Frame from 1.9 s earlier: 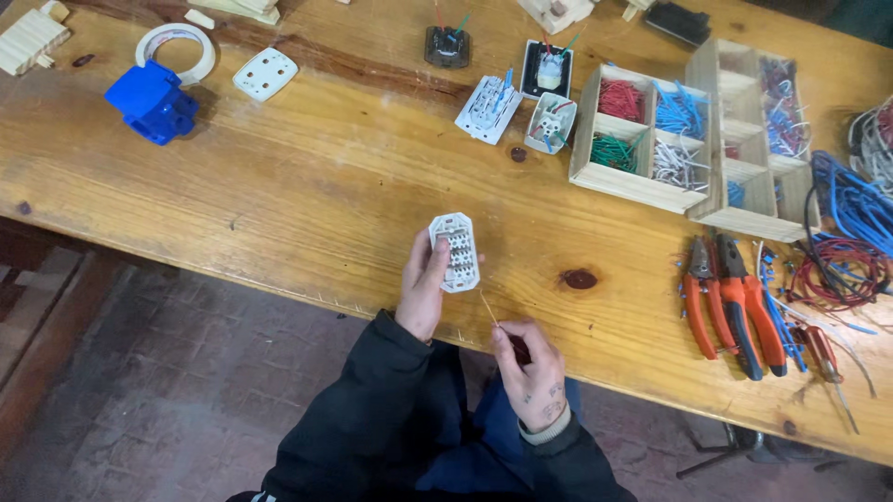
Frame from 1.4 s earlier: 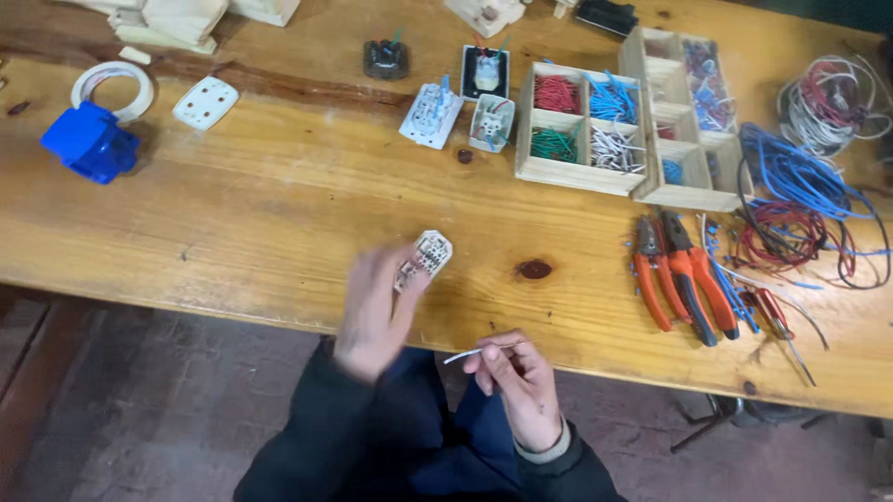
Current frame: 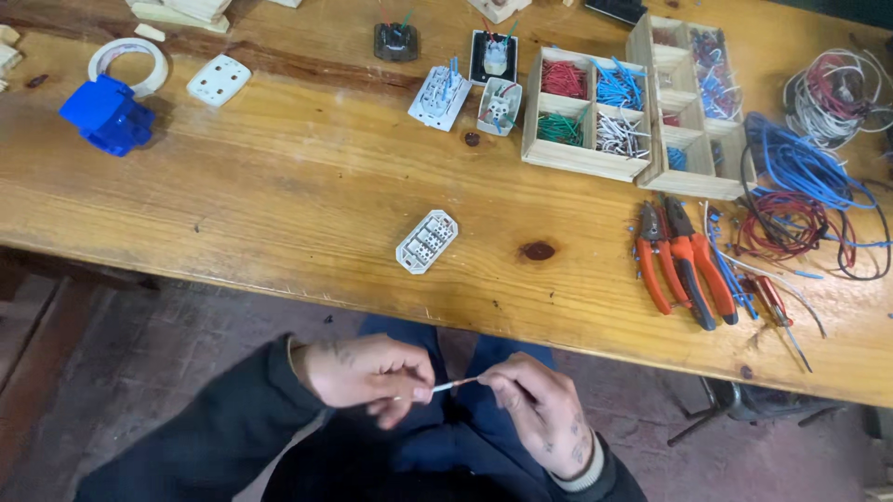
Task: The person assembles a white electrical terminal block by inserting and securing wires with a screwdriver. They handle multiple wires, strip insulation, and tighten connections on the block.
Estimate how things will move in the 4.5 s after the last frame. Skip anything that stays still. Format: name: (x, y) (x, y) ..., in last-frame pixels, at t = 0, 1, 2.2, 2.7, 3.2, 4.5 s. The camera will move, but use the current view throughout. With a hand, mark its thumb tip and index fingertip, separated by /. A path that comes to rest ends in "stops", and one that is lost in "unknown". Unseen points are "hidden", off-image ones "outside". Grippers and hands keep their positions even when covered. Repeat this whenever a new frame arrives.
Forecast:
short white wire with stripped end: (452, 385) (471, 392) (464, 400) (468, 419) (470, 409) (462, 438)
left hand: (428, 397)/(424, 403) (459, 385)/(455, 397) (436, 420)/(445, 393) (455, 410)/(444, 431) (460, 403)/(447, 411) (452, 434)/(437, 432)
right hand: (496, 380)/(481, 383) (505, 397)/(496, 386) (497, 408)/(489, 418) (501, 429)/(500, 411) (502, 427)/(507, 408) (492, 465)/(501, 454)

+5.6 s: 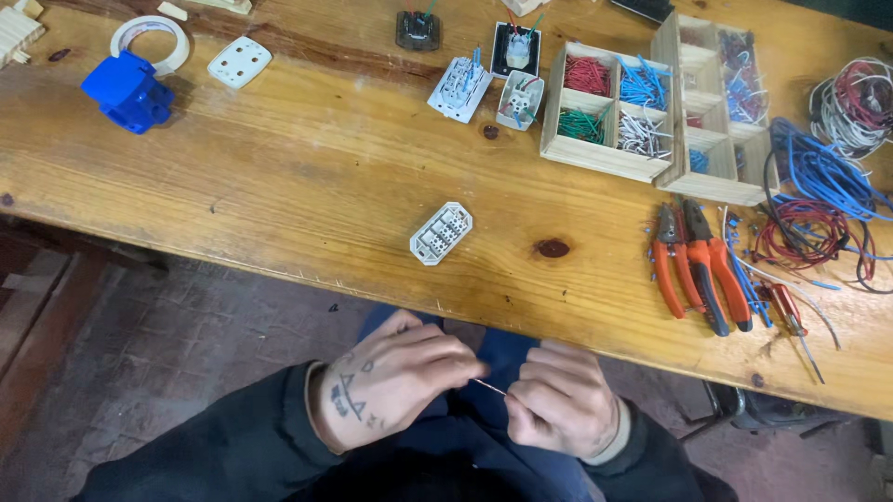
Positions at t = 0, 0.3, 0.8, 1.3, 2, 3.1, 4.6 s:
short white wire with stripped end: (484, 383) (473, 370) (473, 366) (478, 361) (460, 357) (482, 350) (532, 265)
left hand: (455, 371)/(483, 373) (459, 357)/(448, 362) (464, 348)/(454, 354) (464, 350)/(451, 355) (466, 362)/(444, 357) (455, 341)/(462, 340) (453, 226)/(468, 212)
right hand: (504, 397)/(521, 402) (493, 383)/(519, 397) (491, 385)/(510, 389) (499, 375)/(511, 377) (462, 370)/(465, 346) (500, 356)/(508, 354) (525, 276)/(515, 270)

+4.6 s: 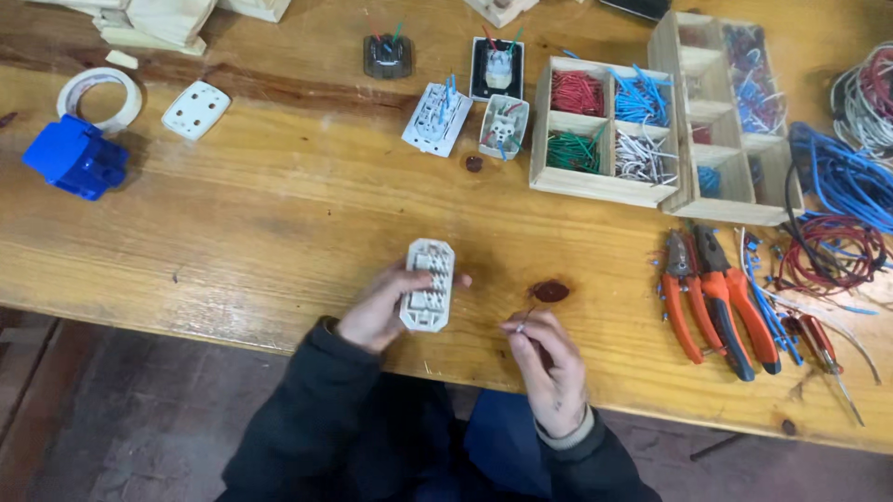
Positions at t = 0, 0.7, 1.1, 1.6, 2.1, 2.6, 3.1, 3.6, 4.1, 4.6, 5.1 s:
white terminal block: (427, 284) (424, 273) (424, 272) (428, 272) (442, 279) (451, 283) (452, 288) (459, 294) (458, 292) (446, 286) (439, 289)
short white wire with stripped end: (523, 322) (475, 319) (473, 319) (473, 319) (476, 318) (481, 318) (486, 323) (481, 329) (478, 329) (468, 341) (464, 343)
left hand: (434, 280)/(452, 260) (413, 270)/(431, 247) (413, 270)/(427, 246) (422, 273)/(432, 249) (439, 283)/(448, 250) (444, 287)/(452, 256) (452, 294)/(455, 265) (466, 308)/(465, 275) (465, 304)/(463, 272) (441, 284)/(446, 265) (437, 286)/(442, 263)
right hand: (516, 336)/(505, 328) (479, 331)/(486, 333) (475, 333)/(482, 336) (476, 333)/(483, 335) (477, 330)/(486, 332) (481, 327)/(487, 323) (484, 327)/(493, 326) (476, 332)/(485, 334) (473, 328)/(486, 326) (530, 384)/(529, 376) (808, 399)/(834, 384)

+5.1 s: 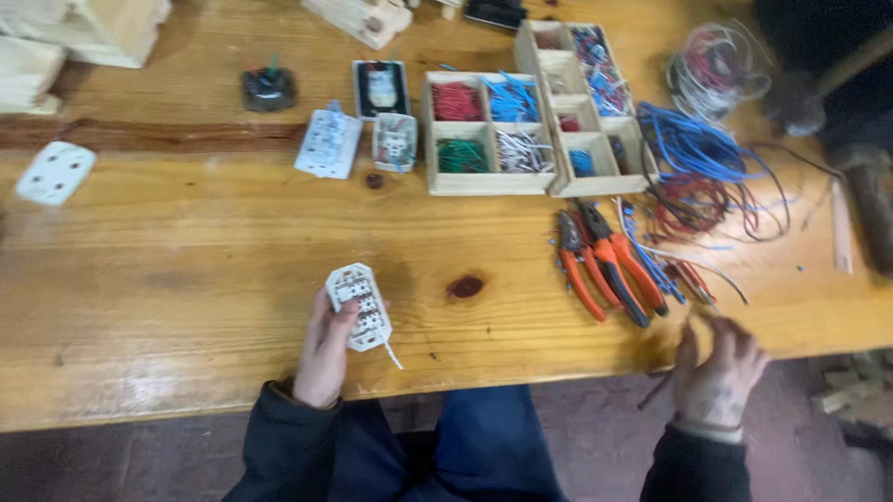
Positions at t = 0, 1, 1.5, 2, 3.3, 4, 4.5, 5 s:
white terminal block: (359, 307) (379, 313) (375, 313) (375, 316) (375, 315) (373, 313) (371, 314) (367, 317)
short white wire with stripped end: (391, 354) (408, 361) (402, 361) (404, 364) (408, 360) (408, 359) (406, 359) (396, 369)
red-handled screwdriver: (707, 301) (463, 292) (430, 297) (431, 295) (400, 274) (364, 273) (384, 263) (354, 254)
left hand: (352, 304)/(356, 282) (388, 320)/(381, 287) (385, 320)/(378, 285) (386, 324)/(379, 289) (386, 313)/(377, 287) (381, 311)/(374, 291) (378, 309)/(374, 286) (369, 312)/(372, 288)
right hand: (687, 329)/(702, 312) (492, 300)/(509, 254) (458, 307)/(466, 273) (456, 305)/(467, 269) (369, 273)/(372, 256) (357, 277)/(345, 256) (353, 266)/(351, 241) (342, 242)/(325, 214)

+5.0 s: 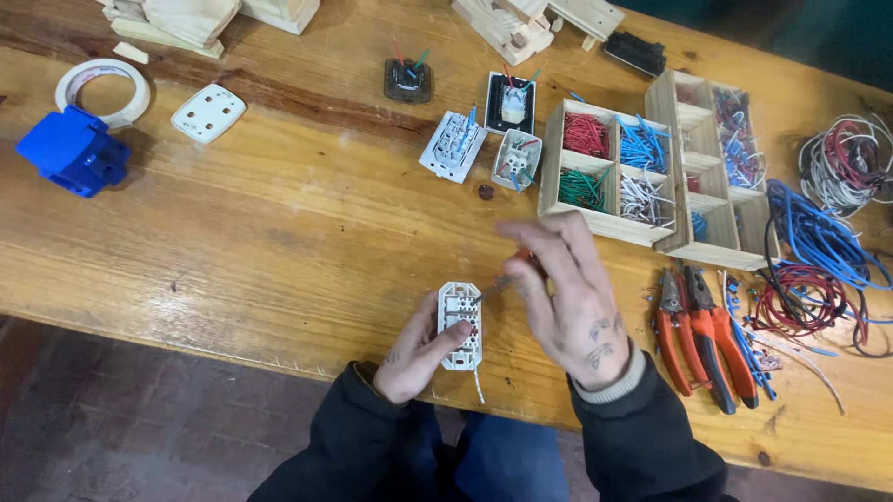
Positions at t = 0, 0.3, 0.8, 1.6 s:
right hand: (513, 258)/(500, 226) (486, 277)/(486, 252) (502, 264)/(473, 230) (513, 279)/(481, 242)

